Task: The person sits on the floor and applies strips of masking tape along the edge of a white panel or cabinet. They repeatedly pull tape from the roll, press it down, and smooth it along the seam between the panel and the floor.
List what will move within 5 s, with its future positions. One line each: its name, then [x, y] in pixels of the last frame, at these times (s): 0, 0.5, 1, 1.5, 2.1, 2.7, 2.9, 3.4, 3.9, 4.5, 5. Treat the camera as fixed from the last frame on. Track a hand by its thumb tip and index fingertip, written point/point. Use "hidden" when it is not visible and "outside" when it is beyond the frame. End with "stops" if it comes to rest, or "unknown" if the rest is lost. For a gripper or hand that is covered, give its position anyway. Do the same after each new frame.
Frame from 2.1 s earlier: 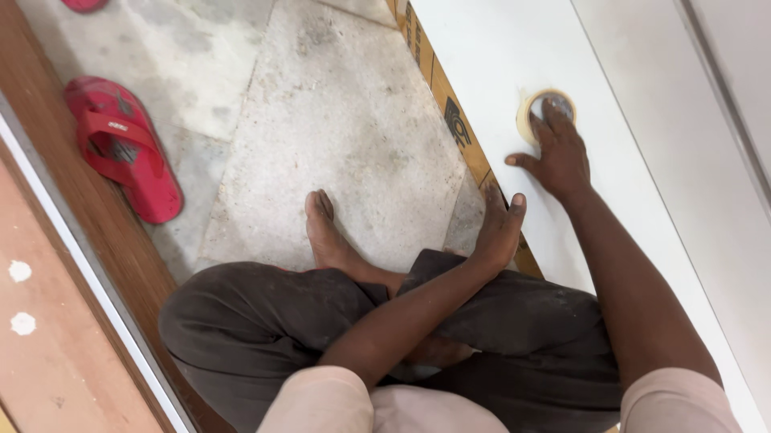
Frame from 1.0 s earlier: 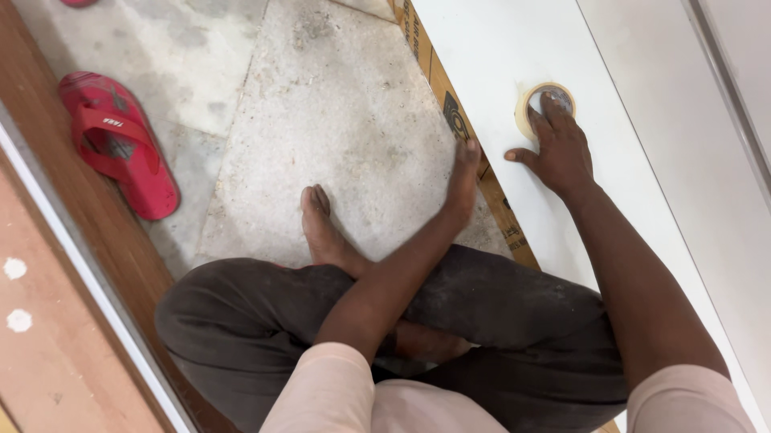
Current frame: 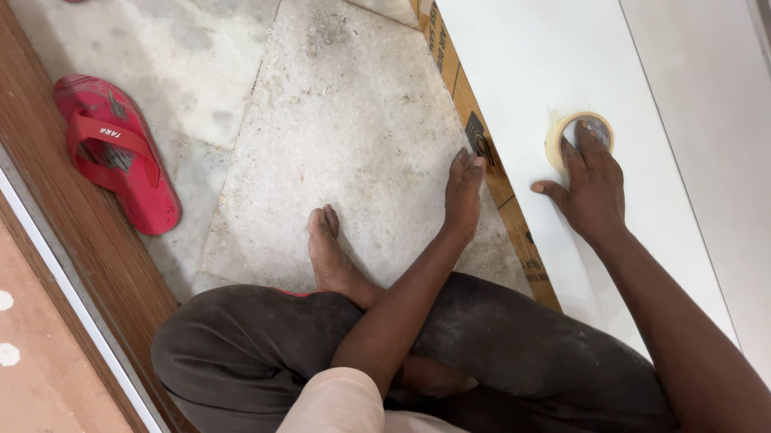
left hand: [479, 155]/[462, 148] [442, 48]/[426, 42] [413, 19]/[411, 15] [408, 2]/outside [511, 182]/[482, 149] [519, 247]/[504, 204] [503, 221]/[494, 175] [472, 147]/[467, 99] [492, 204]/[490, 162] [534, 277]/[516, 228] [518, 264]/[500, 253]
right hand: [533, 190]/[567, 140] [533, 190]/[567, 142] [515, 175]/[545, 126] [514, 166]/[538, 133] [533, 148]/[549, 131] [532, 148]/[550, 128] stops

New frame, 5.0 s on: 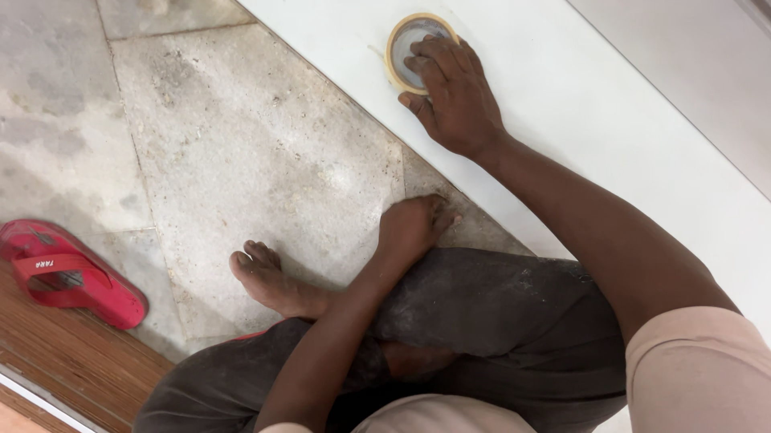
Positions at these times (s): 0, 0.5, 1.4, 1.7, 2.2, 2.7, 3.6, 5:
roll of cream masking tape: [423, 53] [423, 53] [423, 53] [423, 53] [361, 83] [400, 22] [294, 184] [104, 79]
left hand: [460, 216]/[442, 209] [451, 190]/[422, 184] [248, 25]/[241, 5] [316, 84]/[302, 61] [287, 128]/[308, 139] [260, 131]/[281, 126] [145, 242]/[203, 195] [242, 50]/[254, 61]
right hand: [401, 100]/[411, 61] [401, 97]/[413, 59] [398, 100]/[403, 70] [400, 101]/[402, 76] [350, 94]/[363, 100] [367, 78]/[392, 69] [179, 373]/[131, 316] [257, 53]/[267, 14]

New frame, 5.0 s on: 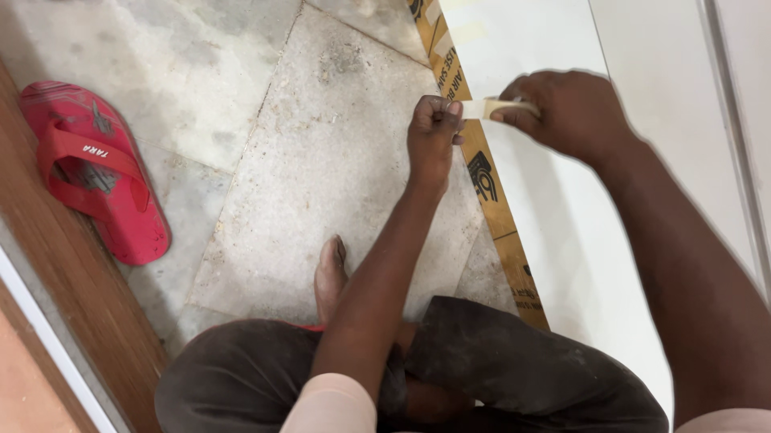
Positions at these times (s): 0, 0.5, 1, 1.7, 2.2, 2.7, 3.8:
roll of cream masking tape: [516, 109] [512, 25] outside [482, 15] [520, 24] [531, 32] [606, 92]
left hand: [460, 102]/[456, 111] [444, 78]/[447, 85] [437, 66]/[441, 74] [445, 74]/[449, 82] [449, 71]/[451, 98] [484, 63]/[428, 62] [496, 60]/[434, 52]
right hand: [497, 119]/[512, 98] [516, 47]/[524, 34] [524, 27]/[523, 22] [507, 35]/[509, 38] [526, 42]/[525, 29] [523, 45]/[524, 47] [578, 67]/[585, 76]

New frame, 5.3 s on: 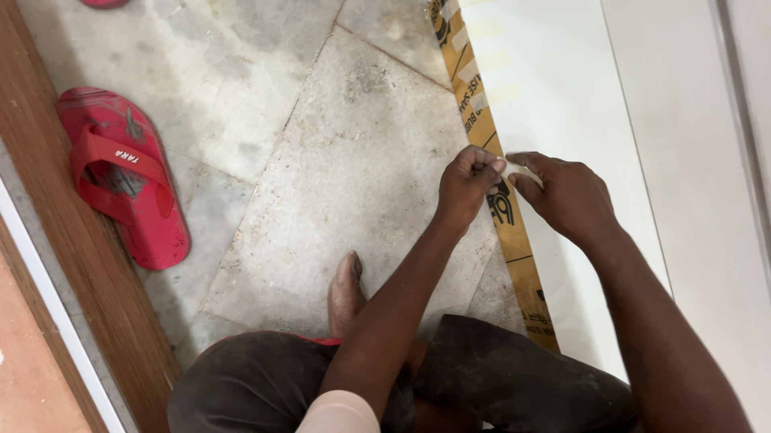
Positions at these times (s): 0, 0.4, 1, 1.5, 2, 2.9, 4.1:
roll of cream masking tape: [525, 176] [554, 148] [530, 115] [554, 110] [562, 111] [556, 129] [595, 173]
left hand: [502, 163]/[498, 167] [473, 145]/[471, 148] [478, 126]/[478, 131] [475, 122]/[482, 151] [495, 121]/[466, 129] [529, 117]/[463, 99] [518, 96]/[451, 92]
right hand: [513, 182]/[521, 156] [539, 158]/[551, 139] [521, 119]/[536, 113] [544, 115]/[552, 100] [550, 110]/[561, 106] [546, 129]/[556, 126] [566, 173]/[593, 155]

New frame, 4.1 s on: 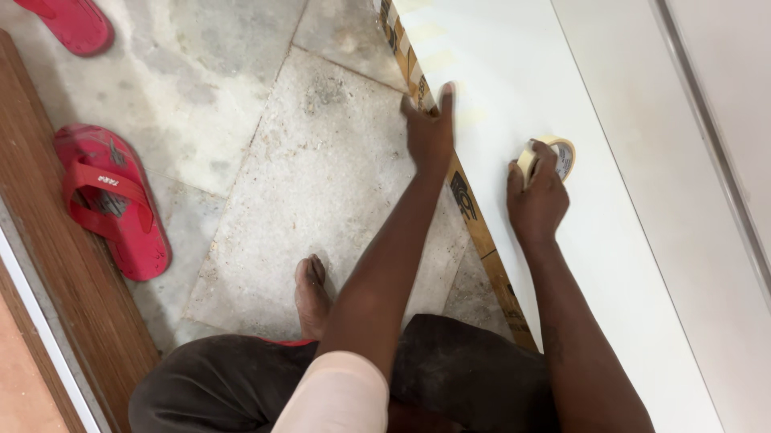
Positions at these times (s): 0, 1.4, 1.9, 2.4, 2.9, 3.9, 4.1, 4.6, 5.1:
roll of cream masking tape: [546, 161] [492, 224] [487, 212] [472, 157] [476, 149] [519, 137] [519, 139] [533, 146] [548, 153]
left hand: [459, 92]/[403, 95] [478, 220]/[471, 197] [457, 195]/[454, 203] [438, 155]/[444, 160] [444, 157]/[447, 161] [459, 151]/[437, 161] [473, 150]/[429, 148] [490, 147]/[431, 140] [489, 145]/[431, 138]
right hand: [518, 164]/[540, 143] [479, 249]/[481, 206] [477, 227]/[489, 175] [462, 171]/[477, 156] [467, 159]/[487, 155] [505, 143]/[514, 136] [504, 145]/[515, 138] [495, 142]/[514, 144] [500, 142]/[506, 152]

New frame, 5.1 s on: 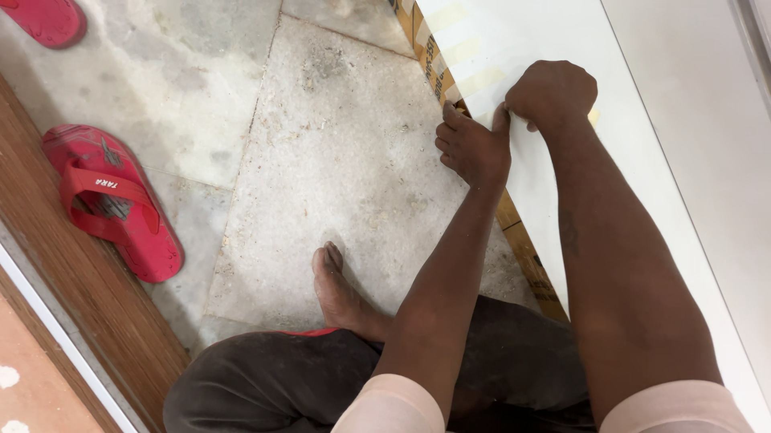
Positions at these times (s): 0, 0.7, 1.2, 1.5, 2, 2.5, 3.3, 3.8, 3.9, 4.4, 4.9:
roll of cream masking tape: [576, 113] [576, 114] [645, 145] [621, 103] [559, 89] [545, 90] [602, 79] [565, 195] [522, 245] [517, 344] [523, 252]
left hand: [508, 110]/[444, 107] [509, 111]/[445, 106] [509, 110]/[444, 105] [521, 111]/[444, 106] [501, 153]/[464, 128] [490, 145]/[460, 127] [486, 148]/[458, 132] [453, 224]/[438, 198] [472, 257]/[455, 218] [498, 320]/[493, 314] [481, 237]/[480, 235]
right hand: [521, 105]/[529, 116] [523, 108]/[532, 111] [600, 105]/[608, 117] [586, 108]/[636, 83] [528, 102]/[589, 65] [546, 103]/[590, 72] [530, 94]/[610, 51] [543, 219]/[582, 165] [507, 271]/[539, 216] [500, 381]/[507, 322] [516, 293]/[528, 261]

